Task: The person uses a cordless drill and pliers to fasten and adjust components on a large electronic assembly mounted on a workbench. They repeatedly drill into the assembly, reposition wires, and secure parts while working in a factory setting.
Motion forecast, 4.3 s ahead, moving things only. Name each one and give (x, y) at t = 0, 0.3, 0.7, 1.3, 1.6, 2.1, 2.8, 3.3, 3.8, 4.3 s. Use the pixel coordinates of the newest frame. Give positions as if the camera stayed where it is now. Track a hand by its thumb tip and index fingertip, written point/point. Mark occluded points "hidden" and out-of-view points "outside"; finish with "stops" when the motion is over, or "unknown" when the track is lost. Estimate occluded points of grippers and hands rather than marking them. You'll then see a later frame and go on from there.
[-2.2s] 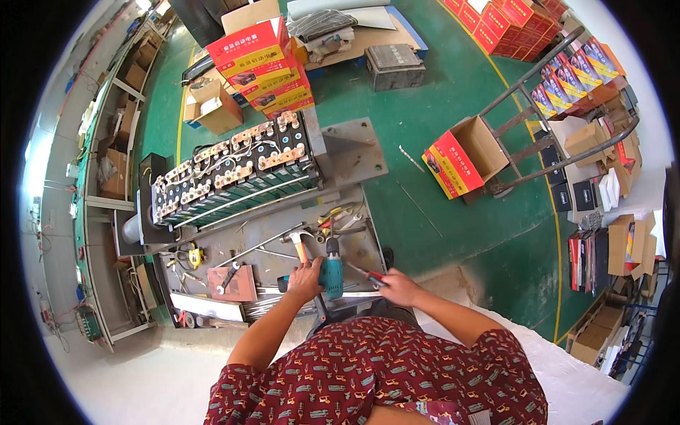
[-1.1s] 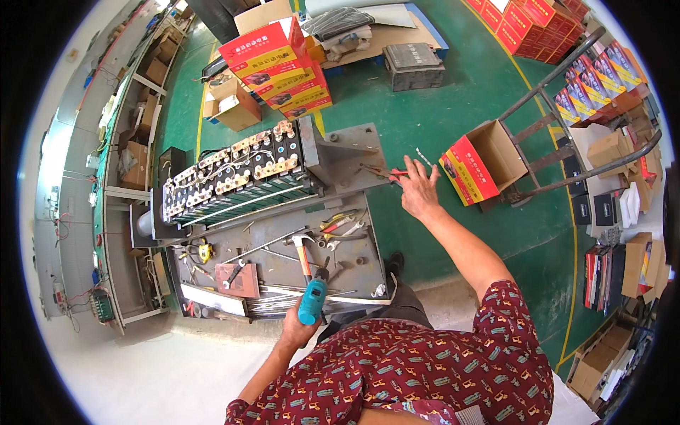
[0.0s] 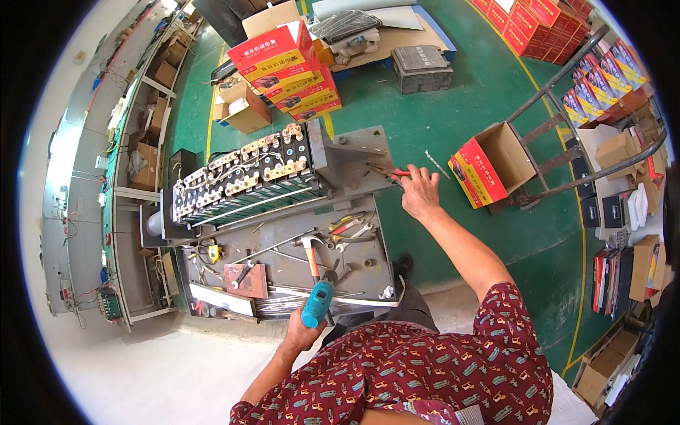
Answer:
teal cordless drill: (318, 303) (290, 303) (290, 239) (285, 261) (268, 268) (199, 248) (172, 177) (179, 150) (173, 147) (168, 149)
red-handled long-nose pliers: (393, 175) (393, 218) (371, 271) (363, 287) (341, 291) (281, 273) (254, 227) (245, 221) (239, 217) (234, 211)
left hand: (326, 322)/(319, 308) (314, 310)/(312, 299) (323, 246)/(318, 232) (317, 264)/(309, 251) (296, 270)/(291, 258) (219, 254)/(219, 248) (185, 198)/(184, 191) (185, 177)/(183, 171) (175, 174)/(177, 160) (171, 175)/(174, 163)
right hand: (411, 194)/(406, 183) (411, 245)/(395, 238) (403, 293)/(384, 293) (390, 301)/(374, 304) (363, 306)/(352, 308) (289, 298)/(282, 292) (251, 247)/(246, 232) (237, 237)/(235, 229) (228, 231)/(225, 232) (221, 229)/(218, 224)

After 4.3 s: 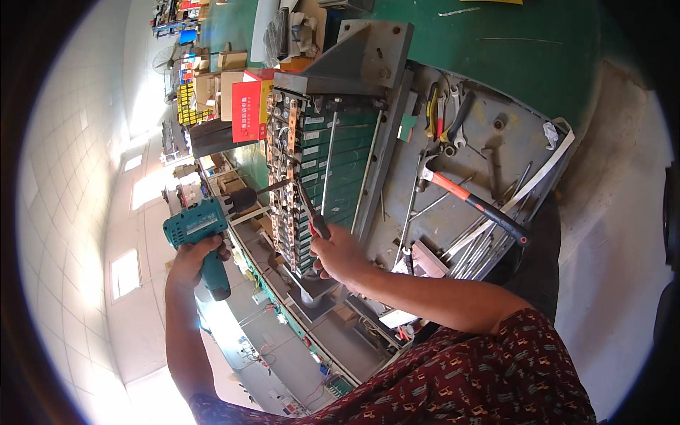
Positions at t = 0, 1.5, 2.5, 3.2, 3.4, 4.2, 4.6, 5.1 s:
teal cordless drill: (199, 224) (197, 205) (197, 210) (197, 207) (197, 207) (197, 209) (204, 212) (209, 217)
red-handled long-nose pliers: (312, 216) (309, 210) (312, 210) (314, 214) (316, 210) (319, 204) (310, 253) (276, 274)
left hand: (218, 239)/(220, 229) (213, 222)/(214, 211) (218, 221)/(219, 220) (217, 219)/(218, 213) (216, 221)/(218, 214) (217, 223)/(218, 214) (227, 234)/(229, 224) (232, 245)/(234, 227)
right hand: (313, 242)/(311, 241) (307, 233)/(308, 234) (314, 232)/(317, 235) (315, 233)/(317, 240) (317, 234)/(318, 239) (326, 217)/(324, 218) (326, 268)/(318, 268) (300, 290)/(293, 294)

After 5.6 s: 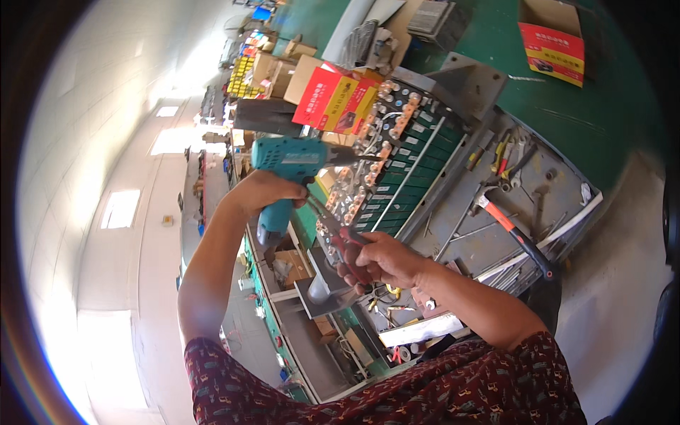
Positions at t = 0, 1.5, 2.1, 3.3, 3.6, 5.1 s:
teal cordless drill: (289, 160) (277, 149) stops
red-handled long-nose pliers: (339, 233) (384, 197) (385, 196) (389, 201) (388, 198) (381, 195)
left hand: (304, 192)/(305, 188) (293, 176)/(289, 172) (297, 166)/(291, 168) (298, 169)/(293, 165) (297, 168)/(294, 164) (293, 171)/(289, 169)
right hand: (360, 263)/(338, 248) (375, 216)/(375, 221) (379, 218)/(377, 224) (382, 221)/(379, 226) (380, 219)/(377, 224) (370, 212)/(366, 219)

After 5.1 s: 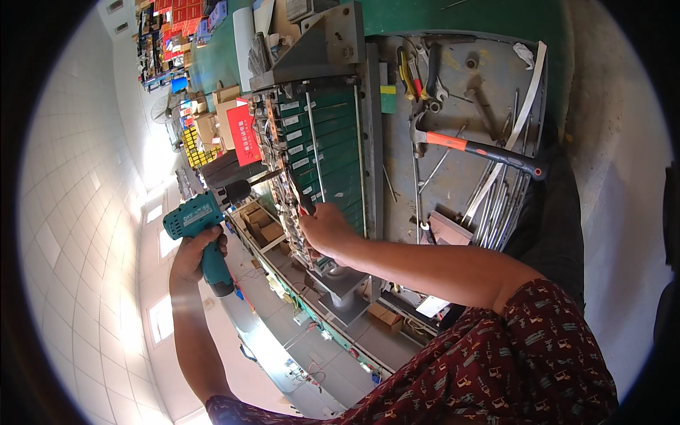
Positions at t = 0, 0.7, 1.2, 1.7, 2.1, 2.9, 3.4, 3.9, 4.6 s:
teal cordless drill: (197, 217) (196, 214) (195, 213) (197, 215) (198, 219) (235, 258) (495, 118) (496, 99) (441, 95)
red-handled long-nose pliers: (302, 200) (306, 199) (310, 199) (310, 199) (312, 202) (486, 109) outside outside outside
left hand: (217, 229)/(218, 227) (216, 226)/(219, 224) (215, 219)/(219, 221) (218, 225)/(218, 221) (220, 225)/(222, 223) (279, 256)/(274, 242) (507, 154)/(486, 133) (508, 118)/(490, 110) (399, 27)/(401, 33)
right hand: (300, 222)/(302, 229) (309, 222)/(310, 226) (314, 219)/(318, 225) (314, 219)/(316, 224) (316, 220)/(318, 222) (505, 130)/(485, 121) (497, 9)/(489, 16) outside outside

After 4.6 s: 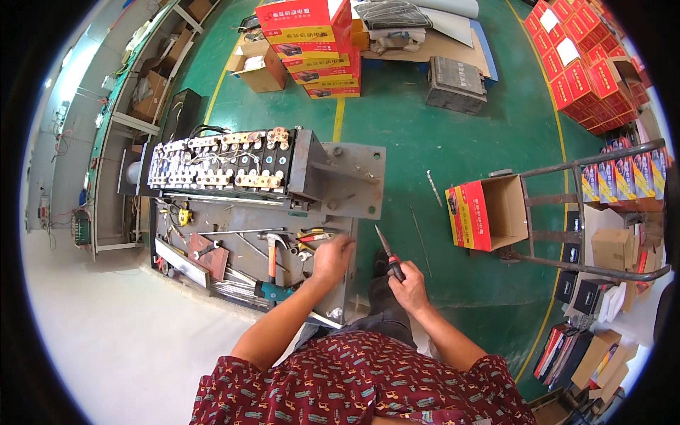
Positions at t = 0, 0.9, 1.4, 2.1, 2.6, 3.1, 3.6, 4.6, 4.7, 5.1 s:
red-handled long-nose pliers: (392, 258) (362, 193) stops
small metal screw: hidden hidden hidden (364, 232) (375, 228) (372, 203) (371, 200) (354, 204) hidden hidden
left hand: (353, 245)/(350, 241) (369, 248)/(369, 244) (369, 263)/(369, 256) (364, 238)/(362, 229) (376, 233)/(372, 228) (373, 210)/(368, 205) (373, 208)/(368, 202) (360, 211)/(354, 206) (358, 213)/(353, 209) (368, 219)/(363, 215)
right hand: (392, 278)/(392, 271) (373, 204)/(374, 194) (375, 177)/(373, 172) (386, 185)/(392, 186) (377, 179)/(389, 170) (377, 190)/(376, 186) (376, 191)/(373, 188) (359, 189)/(356, 186) (351, 172)/(348, 167) (335, 162)/(334, 155)

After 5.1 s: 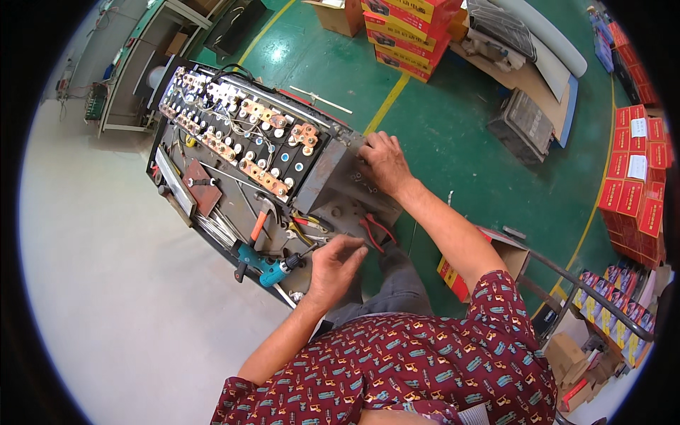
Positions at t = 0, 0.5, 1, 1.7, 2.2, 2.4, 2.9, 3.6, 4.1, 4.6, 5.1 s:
teal cordless drill: (270, 272) (270, 272) (270, 272) (270, 272) (270, 272) (270, 272) (270, 272) (270, 272) (270, 272) (287, 267) (280, 269)
small metal screw: hidden hidden hidden (335, 243) (306, 262) (301, 261) (258, 174) hidden hidden hidden hidden
left hand: (364, 252)/(361, 245) (361, 256)/(358, 248) (359, 256)/(357, 248) (334, 251)/(332, 242) (303, 268)/(301, 263) (300, 266)/(301, 260) (256, 183)/(255, 178) (257, 171)/(254, 168) (243, 240)/(246, 226) (280, 256)/(287, 249) (284, 294)/(275, 263)
right hand: (363, 165)/(366, 158) (365, 165)/(366, 160) (364, 160)/(363, 157) (342, 242)/(336, 235) (311, 266)/(306, 257) (307, 268)/(301, 257) (320, 251)/(314, 234) (392, 211)/(392, 204) (365, 245)/(364, 241) (316, 289)/(317, 286) (277, 293)/(284, 283)

